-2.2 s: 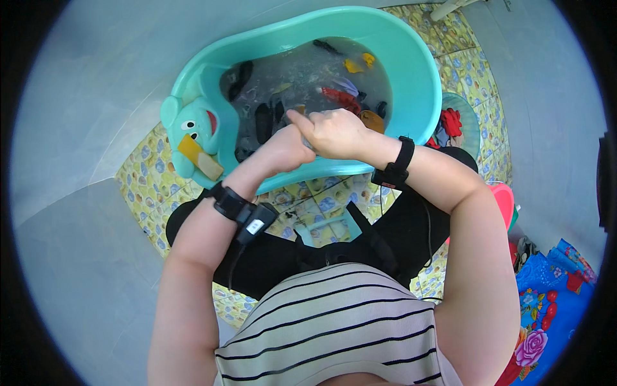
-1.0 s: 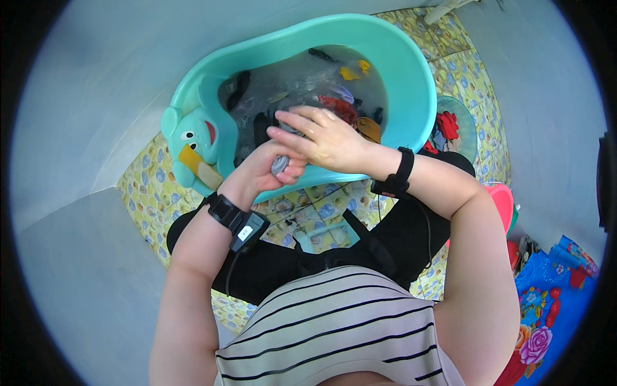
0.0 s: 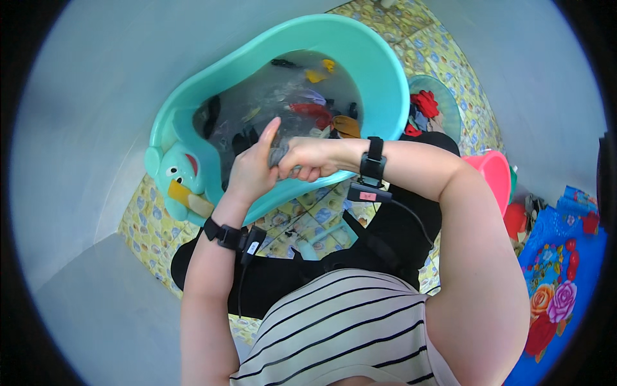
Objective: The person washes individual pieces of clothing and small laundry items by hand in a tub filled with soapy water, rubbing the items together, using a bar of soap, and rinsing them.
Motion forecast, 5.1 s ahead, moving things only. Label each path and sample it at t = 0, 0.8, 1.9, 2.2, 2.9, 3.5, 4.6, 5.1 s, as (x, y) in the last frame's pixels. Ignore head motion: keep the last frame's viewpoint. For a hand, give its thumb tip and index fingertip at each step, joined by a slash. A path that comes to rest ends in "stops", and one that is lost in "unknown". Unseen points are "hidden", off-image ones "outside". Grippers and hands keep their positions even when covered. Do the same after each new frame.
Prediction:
gray sock: (280, 152) (431, 92) hidden hidden hidden hidden hidden hidden
red sock: (311, 113) (311, 113) (311, 113) (296, 119) (238, 149) (234, 141) (261, 129) (261, 129)
light blue sock: hidden (294, 155) (294, 155) (294, 155) (259, 187) (262, 163) (292, 157) (277, 156)
black and orange sock: hidden hidden hidden hidden hidden (277, 173) (254, 158) (232, 156)
cream sock: hidden (319, 140) hidden hidden (277, 146) (260, 143) hidden (271, 132)
left hand: (279, 164)/(275, 120) (263, 141)/(263, 130) (231, 156)/(239, 152) (242, 151)/(251, 148) (238, 141)/(249, 136) (226, 146)/(239, 141) (240, 157)/(239, 149) (245, 152)/(250, 153)
right hand: (283, 173)/(288, 174) (442, 108)/(445, 96) (309, 143)/(316, 118) (308, 136)/(313, 122) (244, 166)/(246, 149) (264, 133)/(261, 131) (302, 175)/(296, 146) (282, 151)/(277, 148)

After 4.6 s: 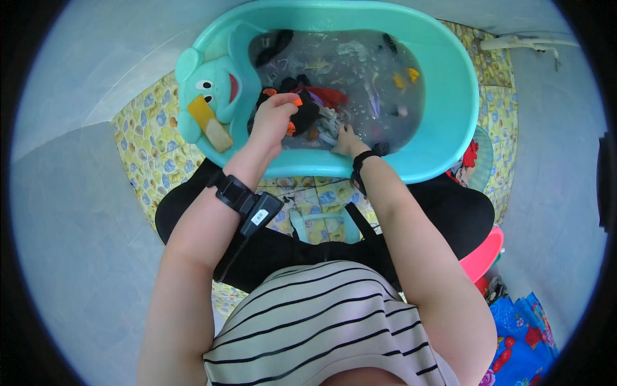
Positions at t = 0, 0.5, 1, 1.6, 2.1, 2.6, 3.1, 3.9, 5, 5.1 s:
purple patterned sock: (373, 99) (373, 99) (373, 99) (377, 93) (341, 115) (356, 105) (327, 116) (333, 108) (345, 111) (347, 111)
light blue sock: (328, 127) (326, 125) (311, 123) (303, 130) (305, 111) (312, 104) (293, 89) hidden hidden hidden
black and orange sock: (297, 112) (276, 98) (276, 98) (276, 98) (276, 98) (276, 98) (276, 98) (276, 98) hidden hidden
cream sock: hidden (336, 99) (331, 101) (331, 101) (331, 101) (345, 124) (349, 123) (356, 122) (310, 137) (312, 136)
left hand: (294, 108)/(296, 98) (302, 105)/(304, 108) (324, 112)/(314, 110) (310, 115)/(306, 114) (300, 113)/(302, 109) (306, 117)/(311, 102) (317, 94)/(326, 102) (311, 77)/(319, 83) (321, 96)/(319, 96) (321, 95)/(319, 97)
right hand: (331, 151)/(338, 120) (338, 125)/(334, 118) (316, 127)/(319, 111) (372, 101)/(384, 86) (342, 116)/(337, 112) (369, 111)/(358, 89) (329, 107)/(333, 96) (351, 80)/(339, 84) (384, 105)/(379, 97) (384, 104)/(380, 95)

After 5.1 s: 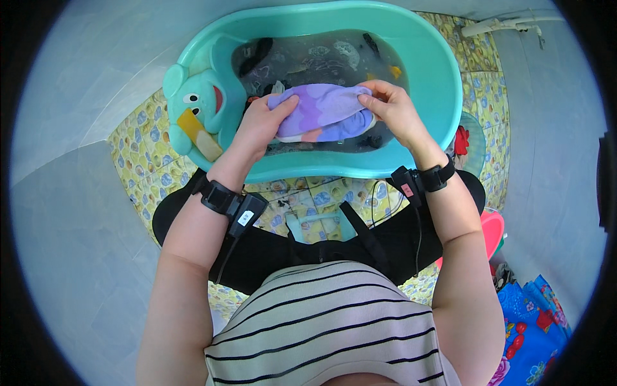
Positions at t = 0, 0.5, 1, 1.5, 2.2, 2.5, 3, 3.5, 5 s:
purple patterned sock: (322, 110) (308, 109) (305, 106) (305, 97) (319, 97) (323, 100) (328, 99) (327, 107) (267, 82)
cream sock: (292, 138) (324, 131) (353, 126) (310, 126) stops
left hand: (296, 98)/(296, 101) (284, 98)/(281, 94) (283, 92)/(285, 87) (278, 93)/(301, 84) (290, 105)/(288, 94) (286, 85)/(283, 89) (298, 102)/(294, 101) (301, 101)/(307, 91) (233, 56)/(274, 47)
right hand: (360, 99)/(356, 91) (348, 108)/(343, 100) (345, 110)/(342, 101) (340, 116)/(330, 98) (363, 94)/(359, 81) (365, 83)/(361, 82) (376, 101)/(385, 92) (371, 82)/(362, 69) (285, 112)/(281, 97)

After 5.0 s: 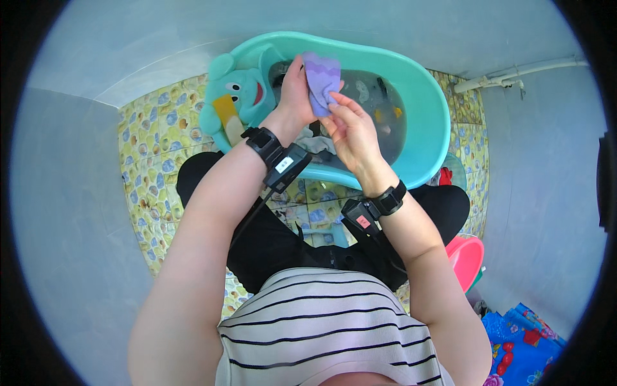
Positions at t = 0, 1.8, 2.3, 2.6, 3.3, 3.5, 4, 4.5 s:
purple patterned sock: (322, 82) (226, 55) (332, 69) (340, 99) (337, 82) (335, 86) (341, 89) (332, 80)
yellow soap bar: (228, 118) (303, 76) (318, 94) (353, 68) (341, 128) (348, 109) (371, 64) (335, 80)
left hand: (300, 56)/(329, 61) (204, 40)/(227, 26) (313, 62)/(335, 60) (327, 68)/(354, 66) (317, 65)/(345, 68) (320, 67)/(348, 70) (320, 65)/(348, 66) (308, 55)/(341, 54)
right hand: (335, 103)/(331, 94) (291, 107)/(306, 77) (332, 131)/(340, 75) (346, 104)/(374, 62) (356, 168)/(356, 110) (351, 153)/(356, 92) (368, 104)/(379, 53) (348, 129)/(357, 69)

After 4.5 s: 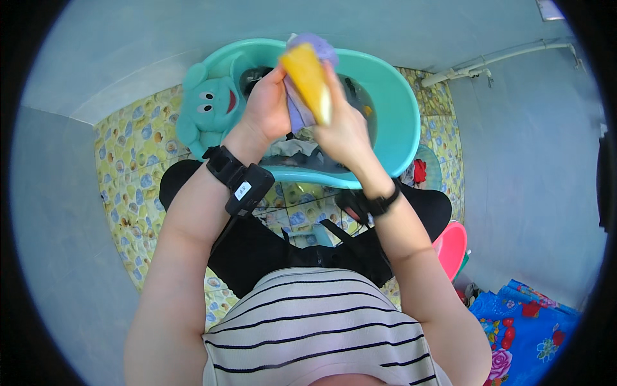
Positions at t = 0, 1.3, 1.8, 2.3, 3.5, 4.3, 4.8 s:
purple patterned sock: (305, 82) (182, 71) (183, 82) (237, 76) (311, 127) (298, 117) (296, 119)
yellow soap bar: (308, 82) (217, 125) (211, 132) (200, 126) stops
left hand: (282, 59)/(313, 57) (160, 60)/(175, 46) (162, 69)/(177, 53) (218, 53)/(237, 48) (317, 122)/(332, 118) (309, 116)/(320, 109) (306, 114)/(319, 110)
right hand: (323, 128)/(328, 70) (216, 147)/(231, 115) (211, 150)/(219, 123) (277, 99)/(262, 108) (325, 136)/(328, 118) (321, 117)/(325, 102) (329, 102)/(329, 94)

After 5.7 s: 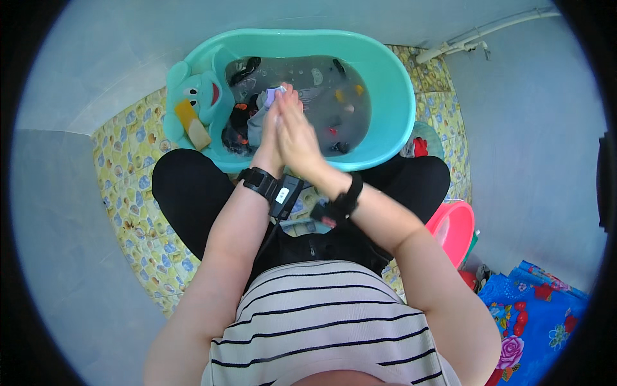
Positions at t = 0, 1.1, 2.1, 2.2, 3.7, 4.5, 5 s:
purple patterned sock: (275, 96) (308, 97) (302, 119) (312, 115) (293, 107) (301, 109) (303, 81)
left hand: (287, 96)/(296, 86) (296, 85)/(311, 76) (300, 98)/(306, 103) (305, 96)/(309, 101) (289, 99)/(299, 91) (301, 85)/(306, 87) (303, 56)/(305, 65)
right hand: (295, 98)/(300, 80) (329, 86)/(323, 83) (309, 93)/(313, 94) (322, 87)/(323, 88) (305, 100)/(303, 83) (309, 90)/(305, 81) (312, 69)/(302, 66)

